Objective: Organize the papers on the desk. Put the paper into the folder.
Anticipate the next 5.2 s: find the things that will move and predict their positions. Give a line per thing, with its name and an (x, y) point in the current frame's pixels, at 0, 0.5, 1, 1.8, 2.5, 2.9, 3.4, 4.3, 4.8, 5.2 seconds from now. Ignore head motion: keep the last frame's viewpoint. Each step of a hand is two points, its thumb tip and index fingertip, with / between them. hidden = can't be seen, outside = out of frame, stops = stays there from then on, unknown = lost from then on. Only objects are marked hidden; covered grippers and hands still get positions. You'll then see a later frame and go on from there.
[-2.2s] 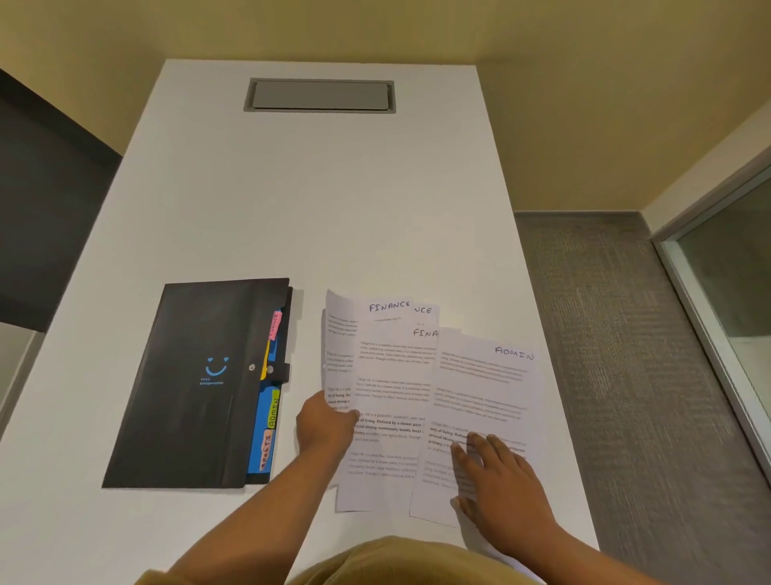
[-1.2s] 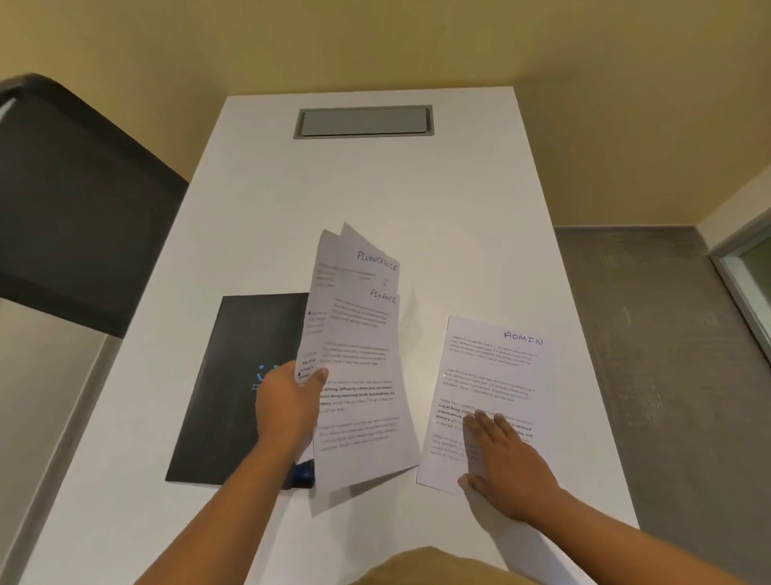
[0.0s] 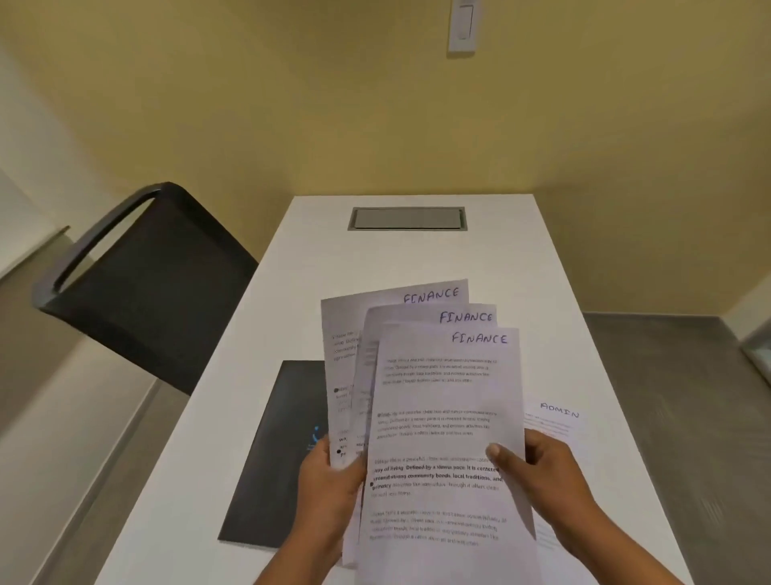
stack of papers marked FINANCE: (436, 440) (454, 426) (498, 452) (496, 472) (482, 461) (455, 468) (511, 476) (505, 482) (515, 488) (497, 452)
black expanding folder with smiley face: (295, 446) (295, 446) (295, 446) (295, 446) (295, 446) (295, 446) (308, 448) (299, 434) (299, 432) (331, 448)
left hand: (380, 441)/(372, 438) (366, 433)/(382, 429) (436, 467)/(433, 448) (452, 465)/(450, 440) (436, 440)/(437, 439) (423, 443)/(415, 426) (351, 518)/(320, 492) (330, 523)/(320, 460) (328, 510)/(322, 459) (337, 494)/(333, 452)
right hand: (488, 446)/(484, 443) (516, 419)/(508, 411) (526, 452)/(521, 445) (501, 490)/(510, 456) (507, 476)/(498, 462) (491, 476)/(487, 478) (540, 491)/(541, 495) (533, 494)/(534, 499) (544, 499)/(545, 501) (528, 463)/(527, 460)

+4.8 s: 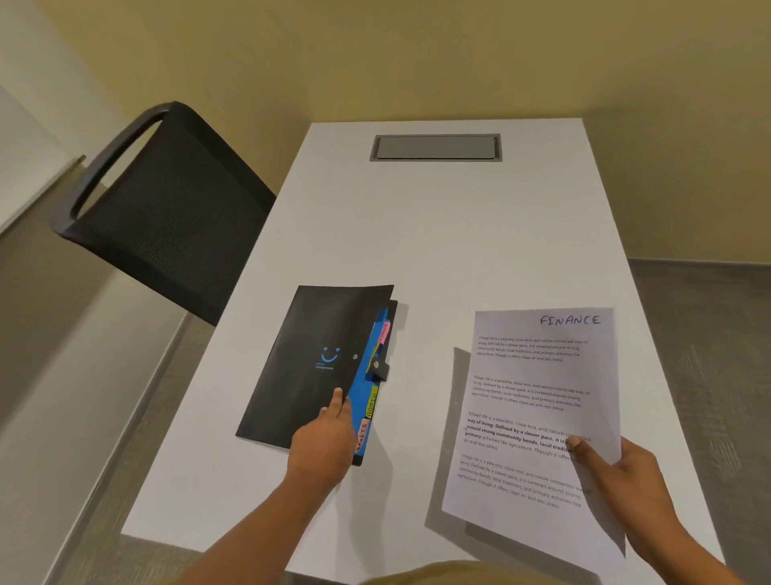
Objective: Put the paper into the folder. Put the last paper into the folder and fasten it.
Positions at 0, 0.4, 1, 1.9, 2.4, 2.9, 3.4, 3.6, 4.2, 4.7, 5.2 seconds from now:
stack of papers marked FINANCE: (540, 426) (524, 391) (448, 382) (417, 380) (421, 369) hidden hidden hidden hidden hidden hidden
sheet of paper marked ADMIN: (551, 415) (551, 415) (551, 415) (551, 415) (551, 415) (551, 415) (551, 415) (558, 415) (562, 431) stops
black expanding folder with smiley face: (322, 364) (353, 380) (372, 394) (384, 391) (390, 391) (388, 401) stops
left hand: (350, 436)/(344, 390) (359, 422)/(355, 383) (398, 446)/(387, 396) (415, 437)/(398, 389) (419, 432)/(410, 390) (448, 470)/(454, 417) (517, 485)/(500, 437) (522, 491)/(502, 438) (462, 445)/(414, 397) (446, 449)/(411, 406) (449, 472)/(419, 420)
right hand: (570, 437)/(570, 440) (557, 403)/(555, 400) (486, 377)/(476, 369) (428, 427)/(440, 398) (422, 427)/(428, 423) (541, 433)/(543, 436) (599, 476)/(615, 494) (598, 472)/(616, 487) (608, 469)/(600, 467) stops

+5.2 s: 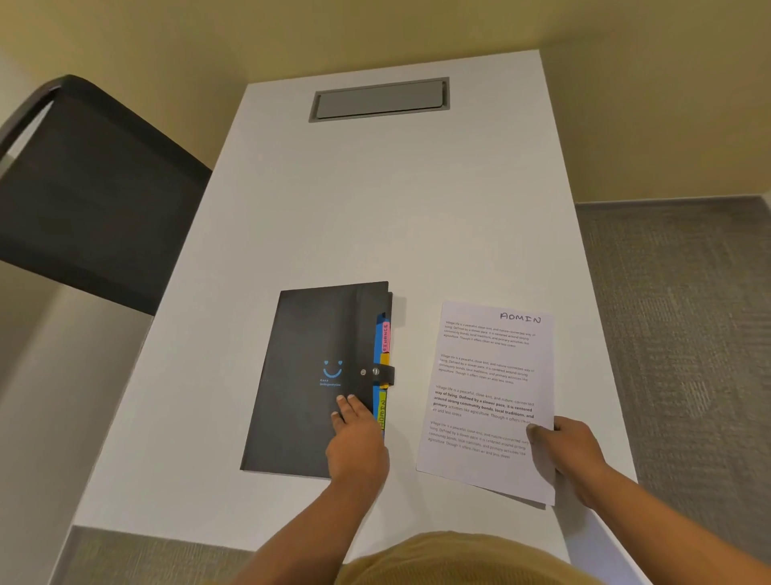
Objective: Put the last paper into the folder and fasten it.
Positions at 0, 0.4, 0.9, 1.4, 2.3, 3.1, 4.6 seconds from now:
sheet of paper marked ADMIN: (492, 396) (491, 396) (492, 396) (499, 383) (330, 377) (333, 382) hidden
black expanding folder with smiley face: (322, 376) (317, 373) (319, 372) (315, 368) (281, 376) (297, 376) (387, 363)
left hand: (379, 443)/(349, 395) (360, 449)/(354, 376) (353, 456)/(365, 392) (340, 439)/(332, 388) (280, 413)/(298, 384) (304, 433)/(315, 381) (385, 403)/(360, 331)
right hand: (534, 431)/(527, 428) (536, 430)/(527, 429) (535, 430)/(529, 428) (546, 413)/(538, 406) (360, 393)/(346, 389) (355, 392)/(358, 380) (456, 326)/(449, 343)

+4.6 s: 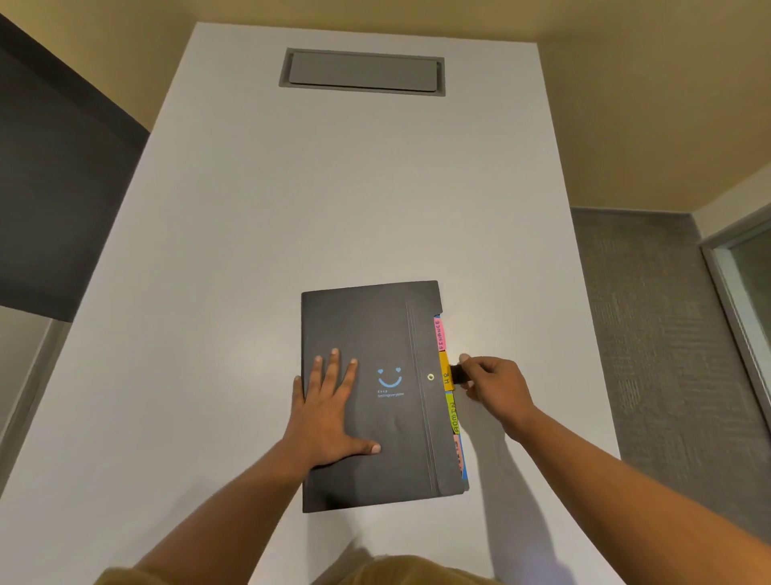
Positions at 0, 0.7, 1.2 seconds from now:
black expanding folder with smiley face: (381, 392) (386, 374) (386, 374)
left hand: (384, 445)/(352, 356) (388, 428)/(361, 342) (388, 427)/(363, 340)
right hand: (464, 356)/(455, 375) (439, 360)/(462, 361) (439, 360)/(462, 357)

